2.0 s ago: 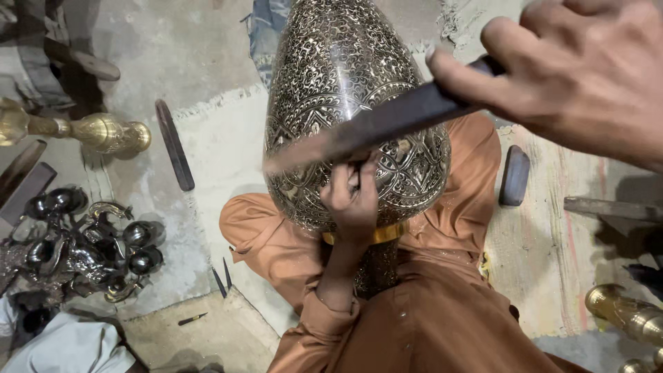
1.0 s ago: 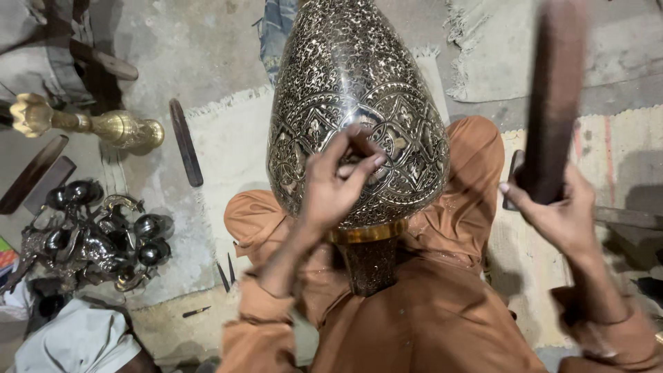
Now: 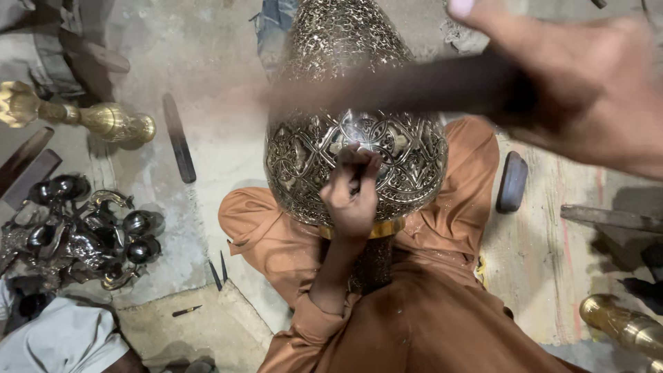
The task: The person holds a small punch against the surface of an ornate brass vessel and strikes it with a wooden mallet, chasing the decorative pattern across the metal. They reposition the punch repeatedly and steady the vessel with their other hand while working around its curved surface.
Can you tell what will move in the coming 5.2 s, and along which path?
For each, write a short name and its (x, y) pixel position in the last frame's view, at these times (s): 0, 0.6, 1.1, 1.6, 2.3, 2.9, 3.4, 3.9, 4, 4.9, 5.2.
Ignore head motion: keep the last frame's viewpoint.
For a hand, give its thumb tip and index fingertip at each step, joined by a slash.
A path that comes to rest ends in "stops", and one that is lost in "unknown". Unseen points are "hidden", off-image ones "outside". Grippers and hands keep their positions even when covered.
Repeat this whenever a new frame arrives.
long dark wooden mallet stick: (378, 91) (378, 124) (375, 137) (399, 135) (447, 140) (574, 67) (612, 71) (486, 103) (597, 103) (484, 127) (554, 91)
small reddish-brown punch: (356, 156) (358, 159) (359, 167) (361, 166) (389, 129) (398, 130) (403, 130) (405, 131) (407, 131) (413, 133) (417, 136)
left hand: (373, 165)/(369, 150) (370, 166)/(367, 154) (367, 167)/(372, 157) (363, 168)/(369, 157) (393, 149)/(405, 116) (394, 153)/(413, 120) (393, 154)/(417, 118) (397, 160)/(418, 126) (400, 159)/(419, 126) (400, 161)/(422, 136) (399, 161)/(431, 133)
right hand: (485, 101)/(433, 77) (480, 102)/(421, 77) (478, 119)/(427, 93) (513, 120)/(459, 97) (482, 178)/(487, 132) (516, 134)/(548, 98) (528, 124)/(583, 81) (515, 132)/(545, 94) (521, 126)/(568, 82) (492, 164)/(533, 120) (487, 168)/(525, 117)

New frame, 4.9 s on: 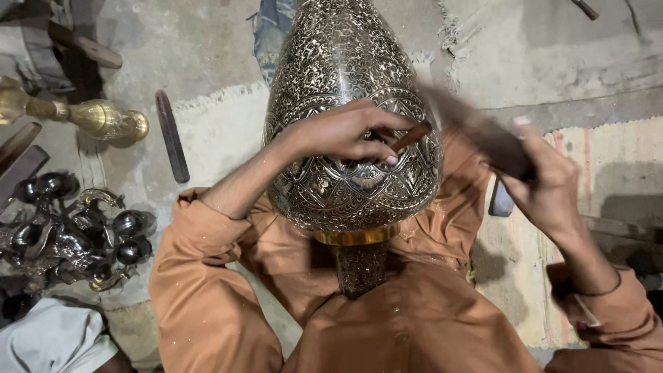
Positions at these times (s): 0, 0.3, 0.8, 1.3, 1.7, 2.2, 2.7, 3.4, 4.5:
long dark wooden mallet stick: (479, 133) (547, 99) (503, 147) (472, 151) (553, 168) (464, 148) (508, 174) (520, 142) (449, 118)
small reddish-brown punch: (409, 138) (413, 141) (419, 146) (419, 153) (421, 153) (419, 157) (420, 155) (420, 159) (341, 142)
left hand: (396, 165)/(418, 141) (395, 165)/(426, 138) (395, 171)/(432, 145) (400, 175)/(439, 153) (397, 175)/(438, 154) (400, 175)/(443, 156) (399, 174)/(442, 157) (394, 178)/(429, 168) (360, 148)/(353, 141)
right hand: (486, 169)/(527, 127) (481, 174)/(518, 124) (497, 186)/(545, 150) (498, 180)/(522, 164) (509, 176)/(554, 157) (488, 172)/(507, 165) (487, 179)/(502, 166) (478, 184)/(506, 165) (505, 153)/(488, 114)

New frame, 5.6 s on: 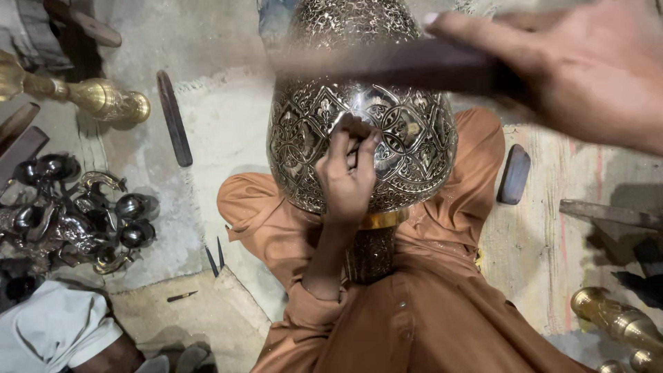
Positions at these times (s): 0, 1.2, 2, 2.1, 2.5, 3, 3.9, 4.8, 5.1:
long dark wooden mallet stick: (399, 64) (407, 78) (421, 65) (420, 90) (428, 96) (395, 64) (417, 56) (409, 76) (480, 34)
small reddish-brown punch: (354, 126) (369, 124) (372, 122) (373, 126) (360, 131) (354, 133) (351, 137) (350, 139) (268, 158)
left hand: (371, 135)/(368, 123) (380, 136)/(376, 123) (382, 139)/(381, 130) (380, 138)/(382, 127) (374, 144)/(369, 126) (370, 144)/(368, 133) (366, 146)/(364, 140) (364, 146)/(361, 137) (294, 154)/(272, 144)
right hand: (477, 84)/(441, 35) (520, 71)/(491, 29) (505, 100)/(487, 45) (526, 98)/(493, 42) (513, 94)/(476, 68) (478, 87)/(455, 30) (503, 46)/(449, 35) (484, 76)/(433, 40) (515, 105)/(532, 35)

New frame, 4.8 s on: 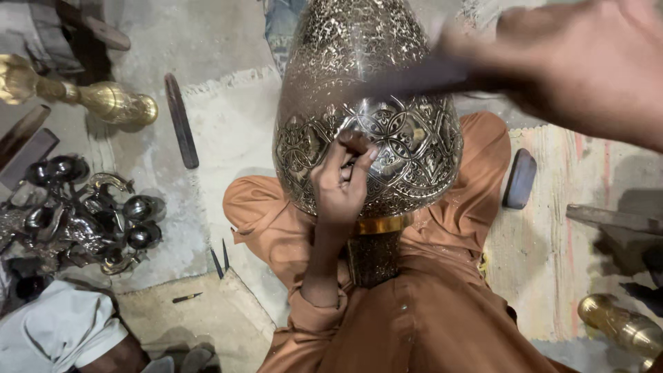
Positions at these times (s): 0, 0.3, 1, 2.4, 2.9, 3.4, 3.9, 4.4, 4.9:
long dark wooden mallet stick: (414, 81) (486, 39) (476, 133) (463, 109) (484, 114) (498, 137) (527, 134) (600, 93) (504, 93)
small reddish-brown punch: (355, 143) (274, 161) (244, 163) (254, 164) (262, 167) (216, 176) (317, 157) (363, 143) (384, 151)
left hand: (369, 150)/(367, 140) (299, 157)/(278, 147) (255, 154)/(250, 148) (253, 163)/(248, 153) (264, 164)/(267, 161) (220, 171)/(217, 165) (341, 168)/(321, 141) (384, 152)/(369, 131) (396, 149)/(391, 143)
right hand: (490, 81)/(439, 45) (521, 110)/(538, 41) (431, 186)/(458, 156) (434, 172)/(454, 144) (454, 175)/(470, 151) (475, 178)/(501, 166) (502, 177)/(512, 171) (555, 160)/(571, 148) (599, 78)/(603, 103)

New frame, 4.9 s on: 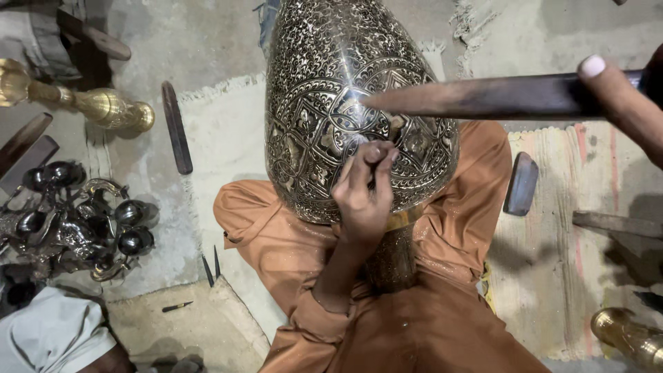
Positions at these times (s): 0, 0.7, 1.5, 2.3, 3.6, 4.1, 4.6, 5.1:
long dark wooden mallet stick: (502, 97) (428, 116) (532, 23) (450, 104) (436, 33) (396, 45) (439, 125) (400, 125)
small reddish-brown punch: (375, 153) (366, 156) (372, 150) (373, 150) (373, 149) (373, 153) (373, 169) (374, 163)
left hand: (387, 152)/(382, 145) (380, 160)/(377, 147) (389, 156)/(384, 148) (385, 158)/(385, 148) (386, 161)/(385, 148) (387, 160)/(385, 152) (385, 167)/(386, 157) (391, 164)/(386, 155)
right hand: (600, 80)/(606, 106) (541, 101)/(560, 57) (552, 92)/(514, 54) (549, 88)/(511, 49) (550, 97)/(515, 53) (548, 98)/(515, 53) (550, 106)/(519, 62) (557, 112)/(498, 76)

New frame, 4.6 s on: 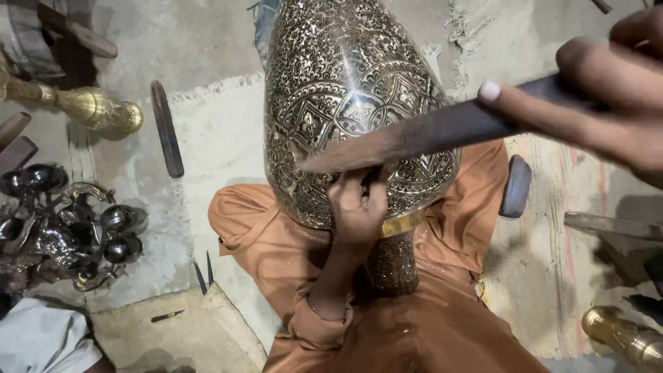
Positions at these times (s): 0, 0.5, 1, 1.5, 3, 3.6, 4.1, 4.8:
long dark wooden mallet stick: (440, 127) (402, 127) (407, 125) (397, 143) (423, 133) (422, 133) (391, 134) (319, 102)
left hand: (383, 169)/(384, 159) (391, 167)/(386, 157) (383, 173)/(383, 159) (383, 172)/(376, 162) (380, 174)/(373, 166) (382, 176)/(376, 170) (379, 173)/(366, 164) (379, 174)/(371, 170)
right hand: (550, 109)/(523, 65) (558, 115)/(503, 79) (553, 121)/(498, 89) (547, 122)/(494, 91) (567, 103)/(506, 101) (532, 107)/(506, 90) (516, 105)/(485, 85) (513, 107)/(473, 84)

